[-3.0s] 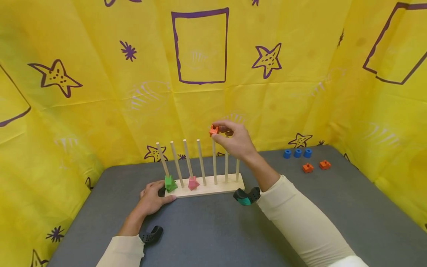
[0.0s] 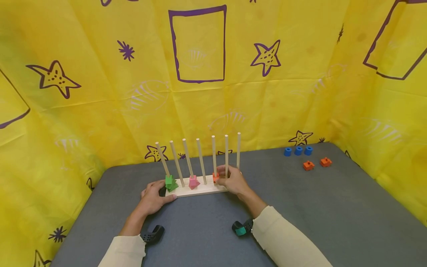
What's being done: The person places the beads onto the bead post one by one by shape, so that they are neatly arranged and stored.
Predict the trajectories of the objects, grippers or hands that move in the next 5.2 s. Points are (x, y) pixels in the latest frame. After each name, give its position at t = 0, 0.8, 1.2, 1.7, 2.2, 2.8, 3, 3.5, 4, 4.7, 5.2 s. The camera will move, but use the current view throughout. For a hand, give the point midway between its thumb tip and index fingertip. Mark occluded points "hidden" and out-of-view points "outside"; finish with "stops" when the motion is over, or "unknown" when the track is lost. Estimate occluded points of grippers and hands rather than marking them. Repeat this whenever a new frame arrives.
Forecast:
orange star-shaped bead: (308, 165) (308, 165) (308, 165) (308, 165) (308, 165) (308, 165) (309, 165) (306, 164) (303, 157) (296, 147) (277, 137)
right hand: (213, 177) (217, 177) (227, 170) (272, 145) (313, 143) (309, 160) (308, 163) (305, 163) (301, 157) (293, 147) (275, 136)

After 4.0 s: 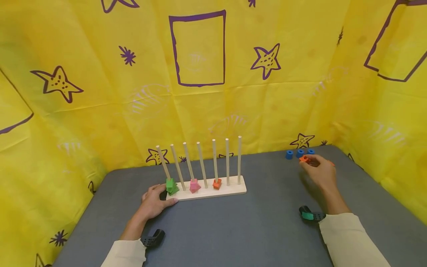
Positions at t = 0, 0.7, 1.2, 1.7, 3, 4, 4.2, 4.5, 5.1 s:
orange star-shaped bead: (304, 159) (296, 150) (277, 139) (253, 134) (213, 136) (215, 155) (215, 160) (215, 166) (216, 176)
right hand: (303, 159) (294, 149) (275, 139) (250, 133) (209, 136) (211, 156) (211, 160) (212, 166) (212, 175)

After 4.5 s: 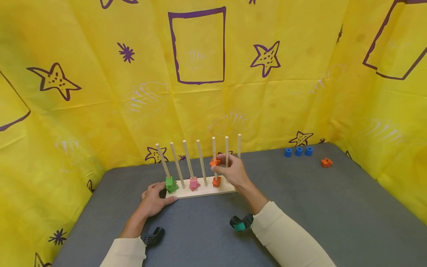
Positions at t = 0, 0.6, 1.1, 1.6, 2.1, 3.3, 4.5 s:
orange star-shaped bead: (215, 164) (216, 174) stops
orange star-shaped bead: (326, 162) (326, 162) (326, 162) (326, 162) (326, 162) (326, 162) (315, 159)
right hand: (211, 164) (212, 173) (216, 174) (229, 167) (270, 146) (329, 152) (313, 159)

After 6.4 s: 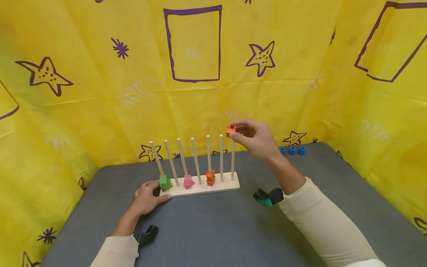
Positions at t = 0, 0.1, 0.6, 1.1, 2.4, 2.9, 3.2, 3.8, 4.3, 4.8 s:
orange star-shaped bead: (232, 131) (226, 130) (211, 130) (206, 133) (209, 156) (209, 167) stops
right hand: (229, 131) (224, 130) (207, 130) (201, 132) (207, 151) (206, 163) (206, 166) (210, 169) (227, 164) (267, 139)

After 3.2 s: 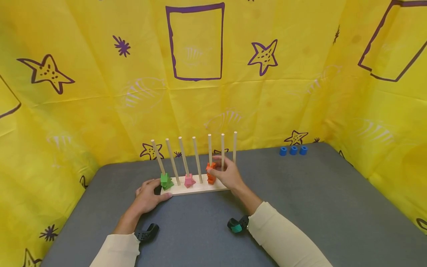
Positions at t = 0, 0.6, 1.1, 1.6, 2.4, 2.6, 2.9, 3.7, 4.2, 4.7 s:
blue cylindrical bead: (283, 151) (283, 151) (283, 151) hidden hidden hidden (281, 152) (275, 146) (264, 136) (251, 131)
right hand: (207, 165) (211, 168) (228, 164) (268, 139) (275, 147) (276, 149) (276, 150) (272, 142) (262, 133) (248, 129)

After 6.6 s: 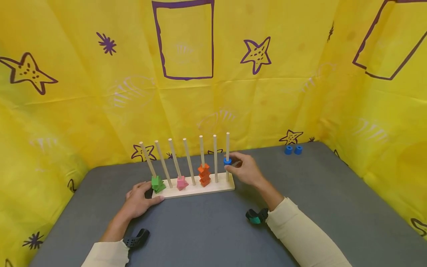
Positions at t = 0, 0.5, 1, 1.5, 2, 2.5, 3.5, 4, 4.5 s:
blue cylindrical bead: (228, 162) (227, 170) (228, 176) stops
blue cylindrical bead: (288, 150) (288, 150) (288, 150) (288, 150) hidden hidden (280, 154) (274, 147) (269, 136)
right hand: (222, 163) (223, 171) (224, 176) (238, 158) (267, 140) (280, 141) (276, 154) (270, 146) (264, 134)

